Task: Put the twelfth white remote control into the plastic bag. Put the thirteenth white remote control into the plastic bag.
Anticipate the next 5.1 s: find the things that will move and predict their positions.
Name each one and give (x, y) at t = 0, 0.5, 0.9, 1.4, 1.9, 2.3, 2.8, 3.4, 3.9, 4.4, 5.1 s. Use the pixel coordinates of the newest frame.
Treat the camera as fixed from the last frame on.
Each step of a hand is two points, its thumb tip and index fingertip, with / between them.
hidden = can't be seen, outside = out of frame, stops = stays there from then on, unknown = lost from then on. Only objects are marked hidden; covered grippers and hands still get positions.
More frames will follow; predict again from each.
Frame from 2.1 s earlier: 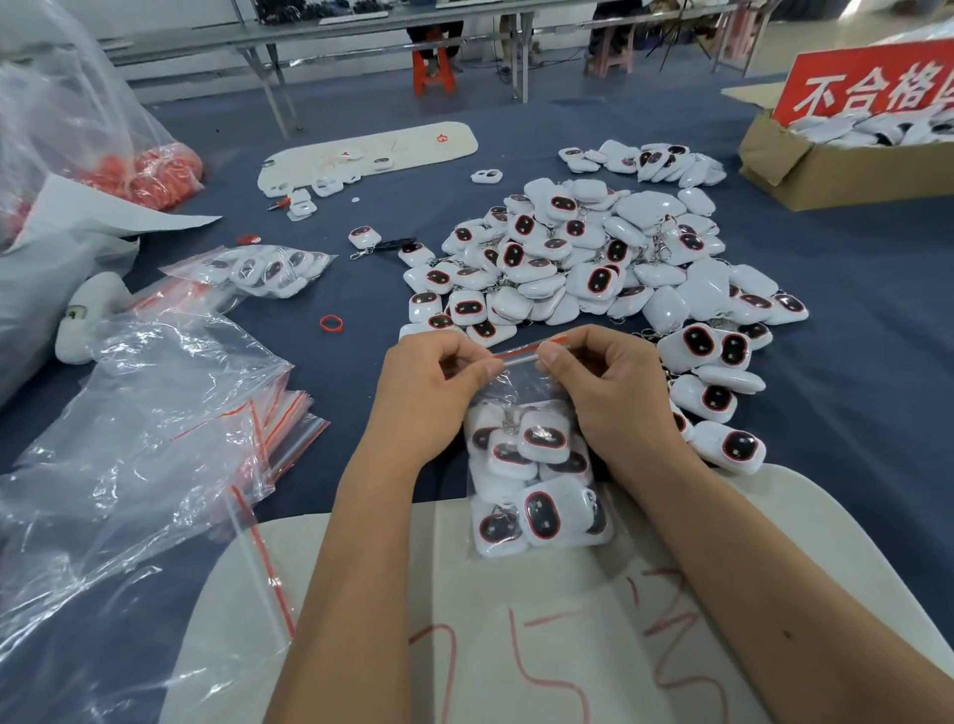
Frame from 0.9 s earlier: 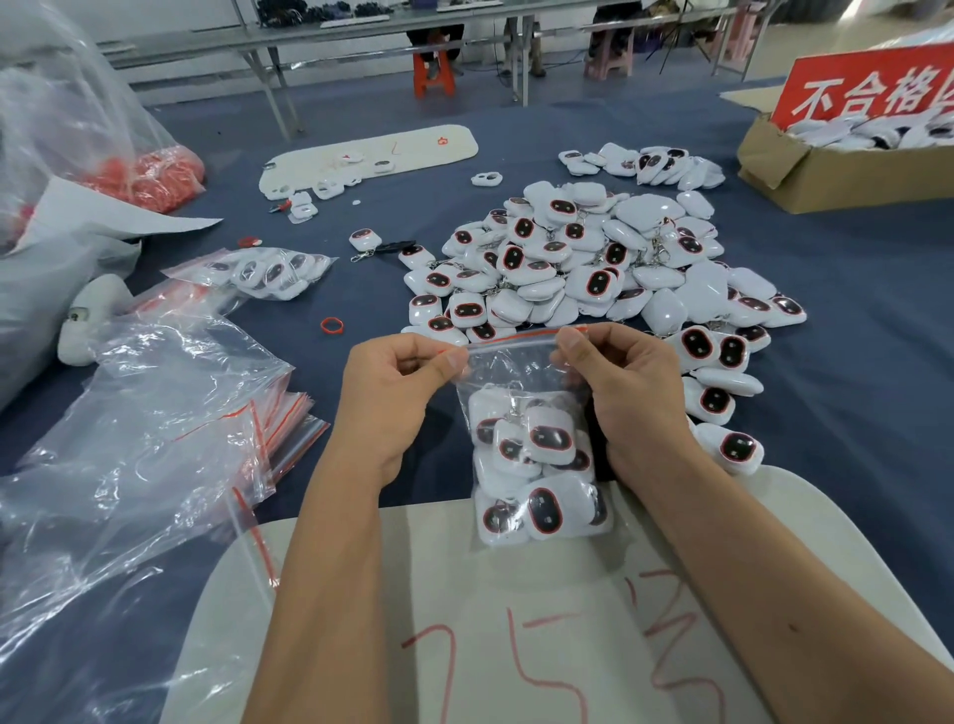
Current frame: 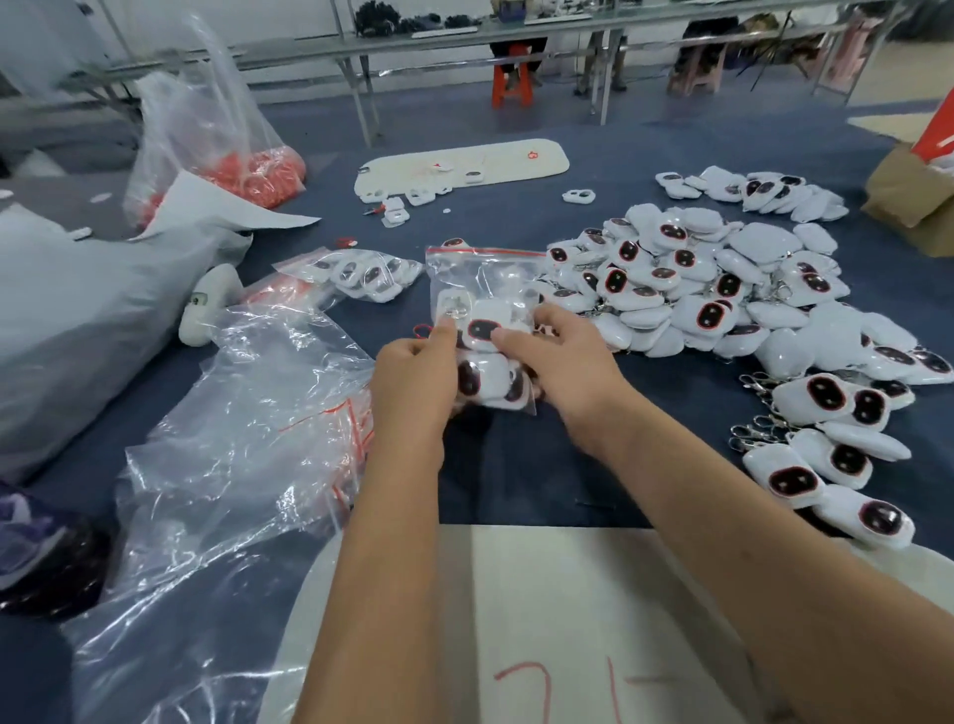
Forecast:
clear zip bag full of remotes: (486, 331) (392, 282) (400, 286) stops
clear zip bag with red seal: (201, 627) (201, 627) (223, 627) (538, 399) (607, 399) (614, 412) (643, 411) (623, 394) (515, 446) (544, 433) (505, 439)
white keychain remote control: (784, 473) (784, 473) (784, 473) (784, 473) (784, 473) (784, 473) (784, 473) (784, 473) hidden hidden (695, 418)
left hand: (455, 311)/(456, 355) (340, 273)/(336, 265) (344, 326)/(352, 312) (548, 326)/(555, 352) (687, 466)/(656, 434) (639, 427)/(637, 440) (619, 398)/(620, 408) (568, 403)/(571, 391) (609, 388)/(589, 382) (526, 377)/(540, 385) (685, 421)/(687, 416)
right hand: (494, 336)/(505, 330) (391, 360)/(386, 367) (362, 546)/(408, 543) (595, 400)/(599, 431) (646, 399)/(677, 451) (660, 387)/(683, 453) (701, 411)/(719, 424) (672, 419)/(696, 378) (721, 455)/(701, 404) (671, 402)/(701, 430) (741, 366)/(719, 373)

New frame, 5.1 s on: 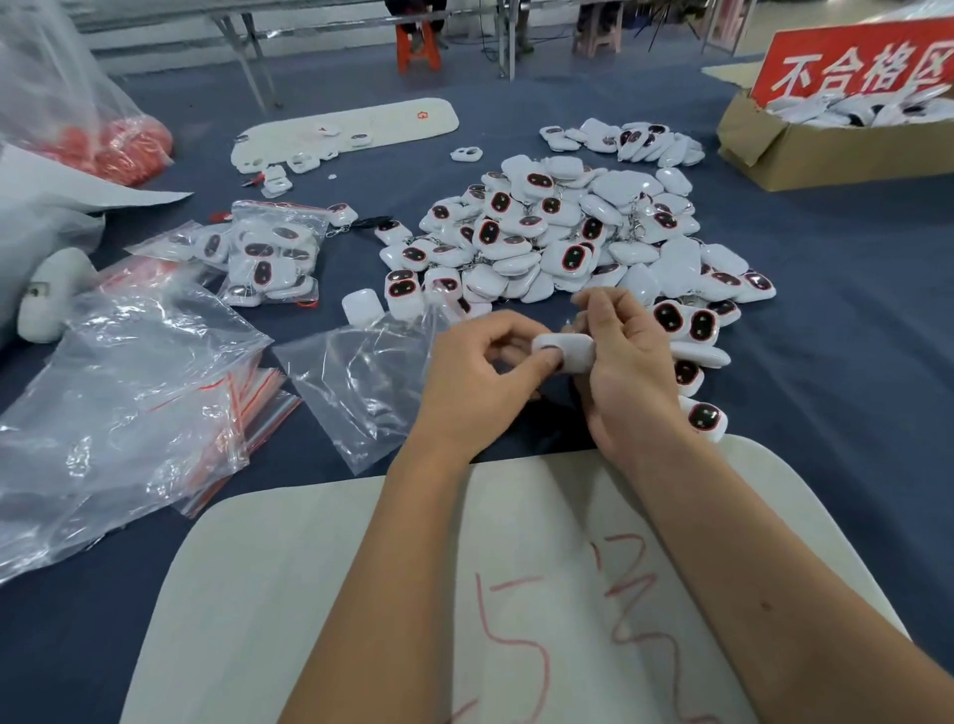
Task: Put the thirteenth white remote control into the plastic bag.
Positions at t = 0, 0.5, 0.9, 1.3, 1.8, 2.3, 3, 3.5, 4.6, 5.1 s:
clear zip bag with red seal: (376, 382) (376, 382) (376, 382) (376, 382) (376, 382) (376, 382) (376, 382) (370, 389) (409, 370) (415, 357)
white keychain remote control: (563, 352) (505, 336) (522, 339) (520, 336) (514, 340) (515, 339) (523, 339) (526, 339) (502, 364) (444, 375)
left hand: (547, 354)/(548, 349) (492, 315)/(498, 307) (499, 332)/(508, 325) (500, 330)/(507, 327) (503, 332)/(505, 338) (499, 329)/(507, 338) (505, 325)/(511, 334) (388, 334)/(394, 333) (482, 325)/(466, 346) (476, 299)/(459, 337)
right hand: (593, 298)/(572, 306) (517, 339)/(502, 344) (520, 348)/(515, 352) (521, 348)/(512, 350) (525, 334)/(511, 355) (537, 324)/(510, 350) (537, 318)/(523, 347) (538, 320)/(528, 351) (506, 340)/(507, 334) (514, 357)/(485, 354)

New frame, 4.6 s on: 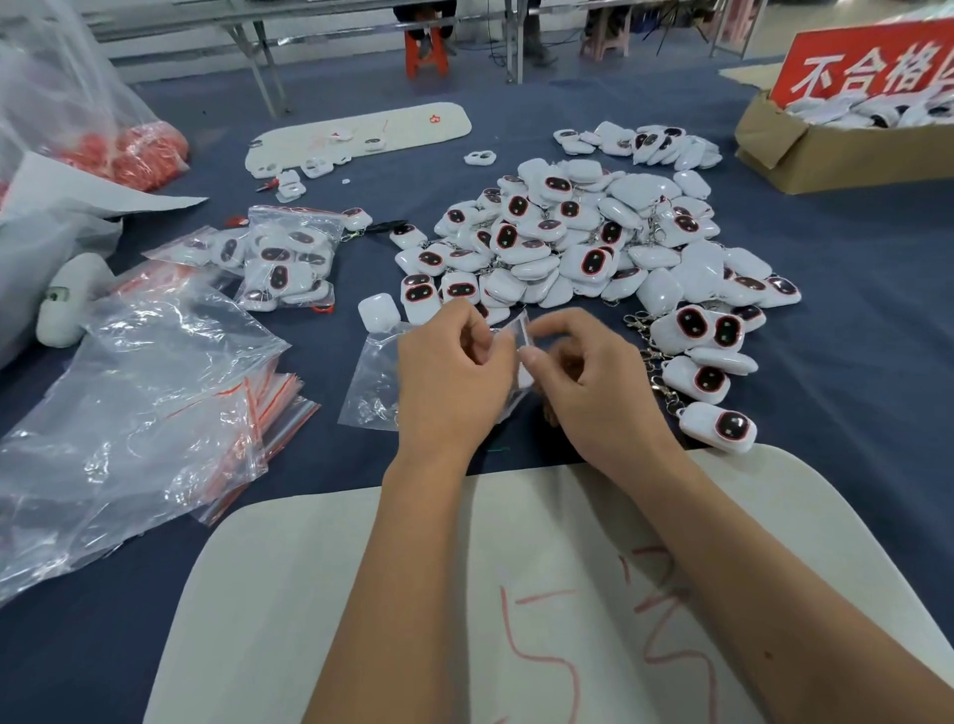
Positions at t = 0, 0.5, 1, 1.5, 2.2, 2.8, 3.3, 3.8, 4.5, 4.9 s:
clear zip bag with red seal: (429, 376) (437, 364) (402, 399) stops
white keychain remote control: (523, 370) (464, 382) (401, 395) stops
white keychain remote control: (683, 328) (683, 328) (687, 316) (557, 351) (541, 354) (541, 352) (547, 361) (542, 357) (552, 334) (559, 330)
left hand: (501, 330)/(486, 351) (497, 304)/(480, 343) (557, 308)/(541, 352) (504, 312)/(506, 345) (541, 337)/(539, 330) (535, 343)/(530, 322) (535, 361)/(525, 326) (532, 359)/(524, 327) (508, 304)/(505, 337) (486, 361)/(482, 359)
right hand: (527, 346)/(527, 339) (535, 363)/(506, 360) (630, 363)/(647, 310) (589, 365)/(551, 343) (557, 338)/(543, 331) (556, 340)/(543, 327) (554, 347)/(548, 344) (550, 347)/(544, 338) (557, 348)/(552, 332) (563, 340)/(557, 323)

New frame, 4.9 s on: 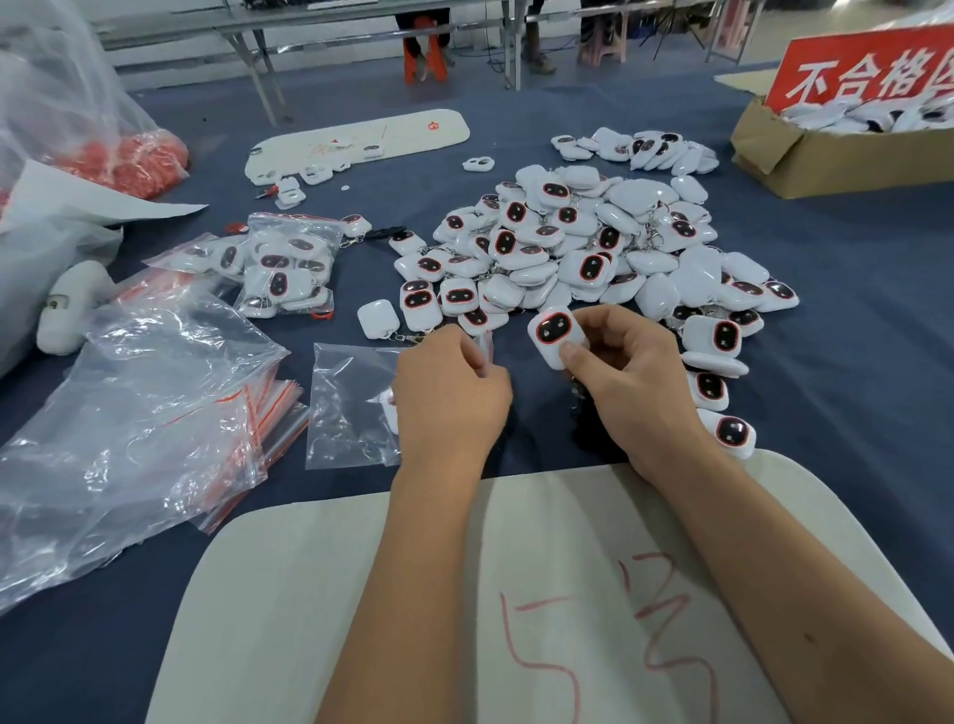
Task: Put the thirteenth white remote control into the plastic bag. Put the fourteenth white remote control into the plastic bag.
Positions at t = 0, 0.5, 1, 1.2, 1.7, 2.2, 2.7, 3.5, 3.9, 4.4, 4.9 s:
clear zip bag with red seal: (395, 403) (418, 402) (426, 388) (436, 378) (442, 377) (419, 391) stops
white keychain remote control: (558, 336) (540, 343) (533, 360) (509, 364) (447, 374) (381, 385) stops
white keychain remote control: (715, 363) (715, 363) (715, 363) (715, 363) (715, 363) (625, 357) (538, 351) (547, 372) (534, 362) (532, 357) (540, 359)
left hand: (485, 366)/(481, 365) (486, 361)/(502, 364) (495, 347)/(507, 343) (497, 336)/(508, 333) (494, 334)/(503, 327) (570, 371)/(576, 375) (473, 326)/(489, 338) (527, 348)/(533, 362) (516, 343)/(520, 351) (517, 340)/(522, 340) (525, 344)/(529, 342)
right hand: (562, 345)/(556, 329) (550, 348)/(550, 328) (541, 351)/(554, 339) (528, 370)/(517, 346) (553, 409)/(494, 390) (656, 378)/(670, 334) (547, 348)/(550, 313) (554, 332)/(540, 334) (566, 333)/(541, 333) (554, 339)/(537, 327) (551, 344)/(539, 337)

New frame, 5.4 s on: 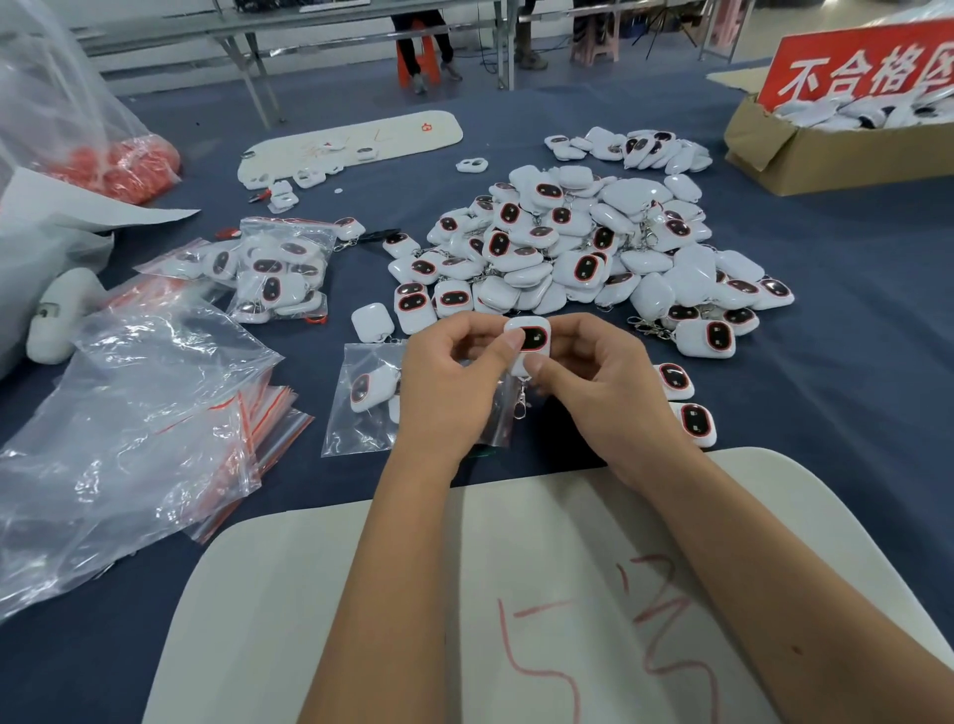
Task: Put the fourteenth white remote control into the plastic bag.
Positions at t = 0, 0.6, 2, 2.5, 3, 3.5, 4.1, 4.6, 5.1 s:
white keychain remote control: (672, 381) (672, 381) (672, 381) (610, 369) (558, 360) (536, 353) stops
left hand: (512, 333)/(512, 330) (508, 359)/(488, 363) (491, 329)/(489, 349) (533, 326)/(527, 354) (535, 335)/(543, 356) (522, 336)/(532, 328) (517, 351)/(527, 338) (520, 343)/(526, 329) (531, 350)/(538, 336)
right hand: (527, 358)/(529, 339) (545, 347)/(543, 336) (507, 377)/(518, 364) (610, 367)/(627, 331) (544, 384)/(539, 302) (525, 367)/(534, 336) (524, 375)/(521, 338) (538, 348)/(530, 335) (546, 345)/(533, 345)

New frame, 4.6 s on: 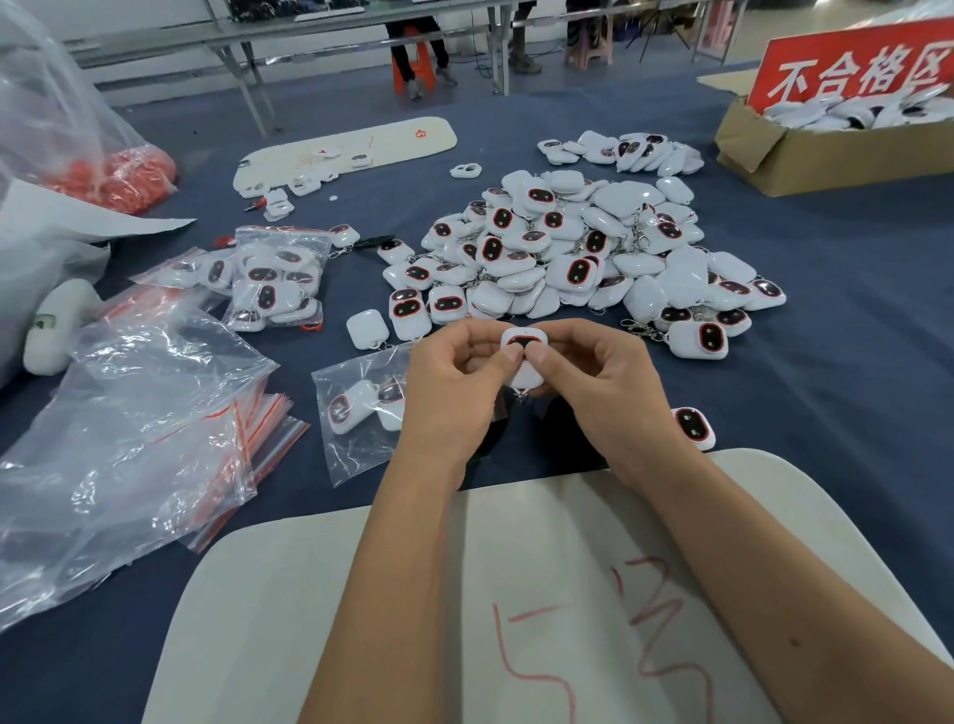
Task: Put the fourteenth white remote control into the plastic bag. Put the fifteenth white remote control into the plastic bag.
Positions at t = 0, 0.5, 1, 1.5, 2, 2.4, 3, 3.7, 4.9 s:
clear zip bag with red seal: (396, 409) (396, 409) (396, 409) (396, 409) (389, 408) (403, 404) (420, 392) (407, 393) (395, 400)
white keychain remote control: (692, 428) (692, 428) (692, 428) (692, 428) (692, 428) (692, 428) (692, 428) hidden (536, 357)
left hand: (513, 347)/(519, 333) (524, 354)/(531, 340) (515, 347)/(516, 337) (517, 339)/(518, 336) (492, 356)/(458, 351) (475, 358)/(487, 361) (484, 336)/(494, 338) (456, 326)/(463, 332) (524, 348)/(532, 344)
right hand: (531, 352)/(523, 339) (539, 349)/(526, 350) (525, 371)/(519, 344) (531, 365)/(521, 345) (538, 356)/(529, 334) (542, 337)/(538, 338) (525, 383)/(490, 372) (581, 361)/(613, 362) (560, 331)/(543, 340)

